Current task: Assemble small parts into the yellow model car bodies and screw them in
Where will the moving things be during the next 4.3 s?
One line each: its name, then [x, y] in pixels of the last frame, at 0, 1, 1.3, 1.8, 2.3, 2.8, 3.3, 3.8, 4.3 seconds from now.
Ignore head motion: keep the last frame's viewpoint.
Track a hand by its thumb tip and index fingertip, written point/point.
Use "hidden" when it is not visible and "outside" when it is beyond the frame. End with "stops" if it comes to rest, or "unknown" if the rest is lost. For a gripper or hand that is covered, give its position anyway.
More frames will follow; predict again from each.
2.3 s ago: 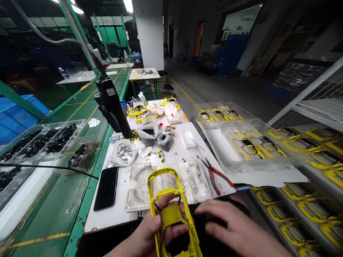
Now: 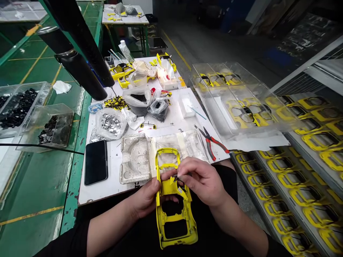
small black bar with yellow mirrors: [178, 183] [173, 174] [172, 177] [171, 177] [177, 171] [175, 170] [167, 166] [167, 167] [169, 172]
left hand: [158, 180]/[177, 176] [160, 180]/[178, 177] [159, 180]/[178, 177] [159, 180]/[178, 178] [169, 181]/[172, 185] [166, 162]/[166, 157] [169, 167]/[175, 158] [166, 171]/[172, 160] [168, 178]/[168, 172]
right hand: [179, 178]/[179, 179] [180, 173]/[179, 176] [180, 177]/[178, 179] [178, 176]/[177, 179] [178, 169]/[178, 174] [177, 168]/[176, 174] [175, 168]/[174, 173] [173, 169]/[173, 173] [172, 170]/[173, 174]

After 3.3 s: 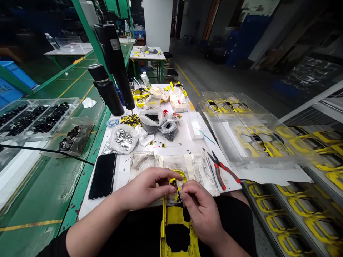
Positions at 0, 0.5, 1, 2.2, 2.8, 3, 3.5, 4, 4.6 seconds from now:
small black bar with yellow mirrors: [177, 189] [175, 191] [176, 196] [177, 194] [175, 199] stops
left hand: [177, 190]/[183, 181] [174, 194]/[181, 183] [176, 204]/[176, 196] [179, 197]/[185, 188] [177, 212]/[177, 199] [179, 213]/[172, 197] [180, 212]/[174, 196] [179, 210]/[174, 196] [177, 205]/[175, 198]
right hand: [183, 193]/[181, 199] [180, 193]/[180, 198] [180, 194]/[180, 199] [178, 201]/[179, 200] [178, 201]/[180, 199] [176, 203]/[179, 196] [177, 202]/[179, 196] [178, 200]/[180, 199] [181, 199]/[180, 200]

